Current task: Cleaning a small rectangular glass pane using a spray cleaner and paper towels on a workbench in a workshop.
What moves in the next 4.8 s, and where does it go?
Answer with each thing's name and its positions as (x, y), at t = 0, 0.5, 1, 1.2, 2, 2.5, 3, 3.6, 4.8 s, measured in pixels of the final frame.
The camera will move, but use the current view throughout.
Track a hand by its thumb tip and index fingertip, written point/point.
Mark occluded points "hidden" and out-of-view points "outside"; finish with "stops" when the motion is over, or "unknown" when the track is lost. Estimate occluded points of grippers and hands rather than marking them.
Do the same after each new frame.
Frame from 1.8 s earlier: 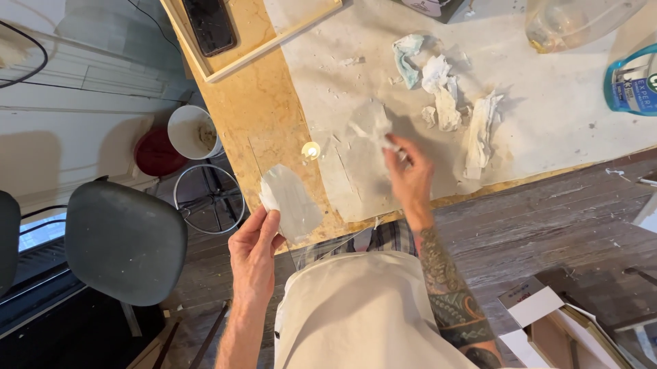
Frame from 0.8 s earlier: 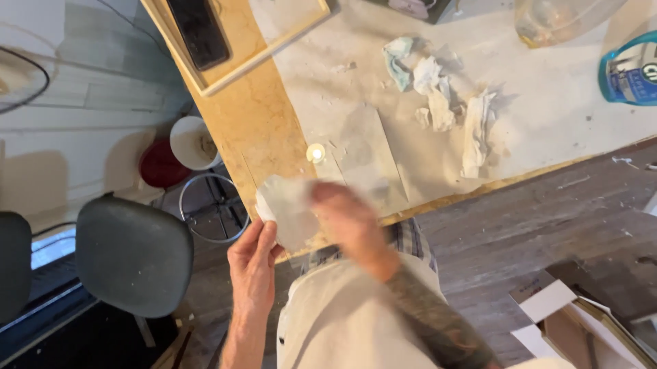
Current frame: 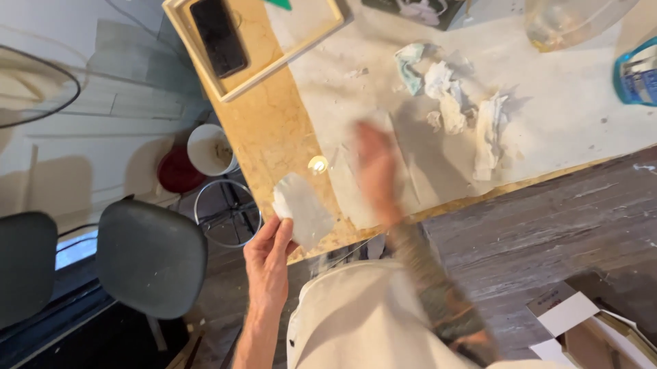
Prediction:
clear rectangular glass pane: (342, 188) (338, 186) (336, 186) (335, 185) (336, 182) (337, 178) (337, 179) (340, 175) outside
folded white paper towel: (301, 209) (297, 206) (296, 211) (302, 209) (298, 208) (294, 205) (291, 209) (299, 209) outside
crumpled white paper towel: (361, 133) (377, 130) (395, 161) (396, 155) (376, 183) (294, 262) (400, 186) (401, 167) hidden
left hand: (287, 222)/(287, 205) (284, 220)/(287, 206) (285, 216)/(293, 203) (289, 219)/(291, 202) (285, 212)/(288, 200) (284, 211)/(287, 202) (254, 221)/(278, 204) (302, 215)/(294, 203) outside
right hand: (357, 147)/(350, 131) (365, 161)/(362, 143) (402, 168)/(398, 161) (407, 166)/(402, 159) (372, 201)/(373, 198) (354, 230)/(353, 235) (392, 192)/(389, 191) (405, 181)/(404, 169) unknown

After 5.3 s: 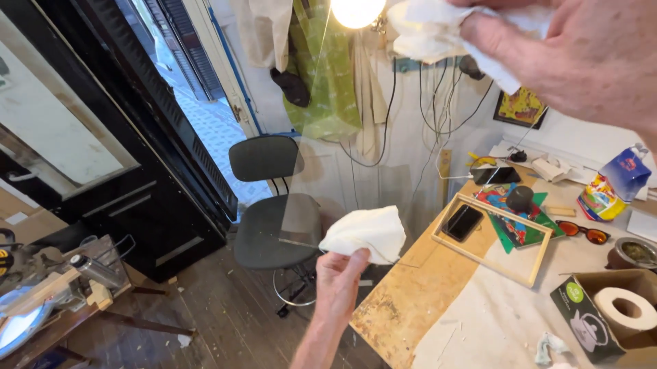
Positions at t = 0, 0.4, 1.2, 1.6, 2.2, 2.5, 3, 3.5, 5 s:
clear rectangular glass pane: (395, 146) (398, 178) (398, 199) (399, 210) (400, 228) (398, 279) (383, 362) outside (381, 360)
folded white paper towel: (365, 234) (375, 247) (370, 273) (361, 288) (357, 289) (335, 307) (305, 285) (397, 326) (402, 336)
crumpled white paper towel: (457, 33) (457, 53) (318, 162) (343, 129) (449, 98) (474, 222) outside (452, 364) outside
left hand: (367, 252)/(371, 236) (378, 265)/(383, 250) (374, 285)/(380, 266) (362, 304)/(347, 288) (357, 300)/(363, 299) (329, 315)/(335, 312) (302, 290)/(307, 290) (400, 320)/(374, 329) (392, 328)/(386, 333)
right hand: (471, 25)/(491, 31) (481, 46)/(461, 20) (358, 150)/(340, 139) (370, 156)/(351, 167) (472, 99)/(461, 82) (478, 232)/(468, 211) (452, 368)/(456, 359) (444, 359)/(450, 355) outside

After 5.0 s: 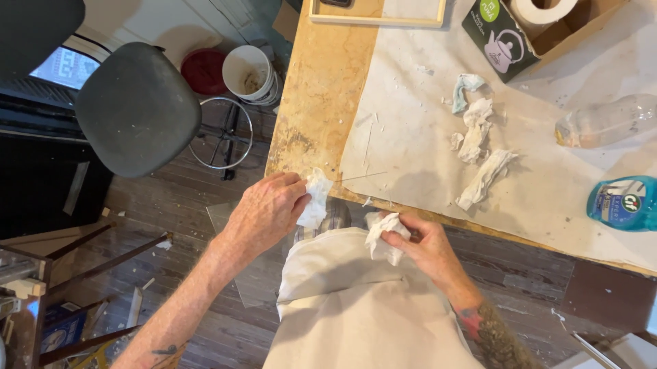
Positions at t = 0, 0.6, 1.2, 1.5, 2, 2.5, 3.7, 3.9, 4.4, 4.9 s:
clear rectangular glass pane: (303, 238) (304, 242) (304, 242) (296, 243) (291, 254) (294, 249) (215, 134) (177, 64) outside outside
folded white paper towel: (315, 199) (316, 202) (309, 204) (309, 207) (305, 219) (291, 215) (115, 158) (44, 147) outside outside
crumpled white paper towel: (385, 235) (384, 212) (382, 238) (375, 200) (372, 211) (367, 222) (416, 180) (390, 103) (364, 20) (188, 20)
left hand: (301, 198)/(297, 206) (304, 199)/(299, 208) (297, 205)/(286, 216) (298, 206)/(285, 218) (297, 212)/(282, 224) (281, 212)/(265, 223) (109, 155)/(110, 148) (34, 145)/(39, 136) outside outside
right hand: (381, 238)/(387, 219) (380, 209)/(383, 200) (377, 233)/(380, 226) (372, 205)/(375, 201) (372, 207)/(374, 203) (364, 225)/(366, 220) (429, 176)/(424, 169) (410, 102)/(390, 95) (384, 26)/outside (210, 50)/outside

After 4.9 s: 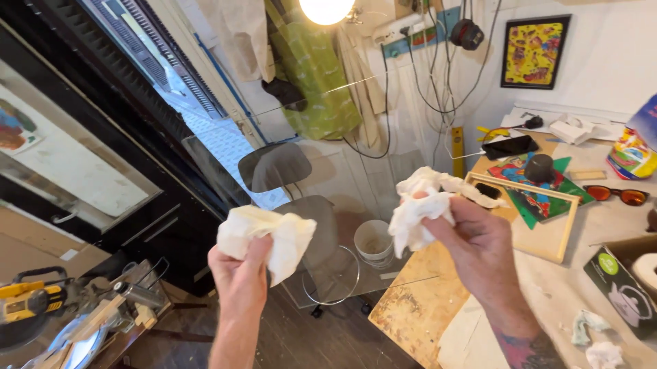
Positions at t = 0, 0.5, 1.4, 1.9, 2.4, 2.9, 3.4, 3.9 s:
clear rectangular glass pane: (313, 195) (390, 222) (400, 364) (415, 366) (418, 356) stops
folded white paper towel: (269, 238) (329, 241) (392, 276) (419, 304) (421, 304) (422, 299) (428, 304) (429, 310)
crumpled white paper towel: (423, 208) (460, 253) outside outside (464, 357) outside (468, 366) (470, 344)
left hand: (268, 234)/(272, 229) (327, 239)/(323, 255) (384, 269)/(370, 280) (412, 298)/(407, 296) (415, 298)/(409, 301) (416, 290)/(407, 295) (420, 296)/(414, 302) (419, 300)/(418, 305)
right hand: (427, 219)/(422, 199) (467, 252)/(461, 240) outside outside (461, 351)/(463, 359) outside (473, 359)/(470, 364) (475, 334)/(476, 344)

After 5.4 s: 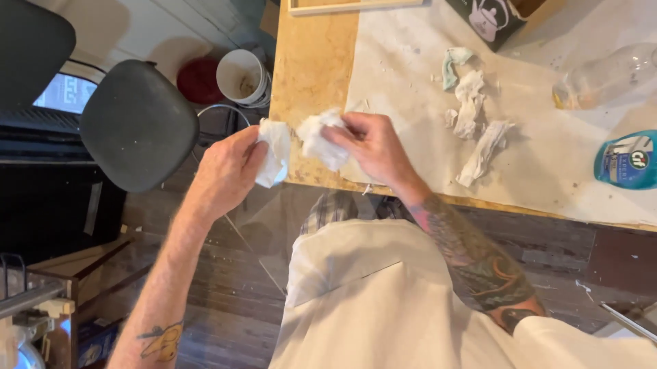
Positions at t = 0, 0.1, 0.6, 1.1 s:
clear rectangular glass pane: (303, 210) (300, 207) (250, 189) (293, 197)
folded white paper towel: (273, 153) (266, 146) (176, 137) (219, 212)
crumpled white paper towel: (322, 138) (329, 150) (427, 221) (388, 184)
left hand: (262, 148)/(261, 150) (254, 149)/(255, 149) (166, 133)/(178, 121) (209, 210)/(211, 195)
right hand: (334, 141)/(340, 150) (336, 160)/(344, 170) (427, 220)/(418, 212) (401, 180)/(384, 167)

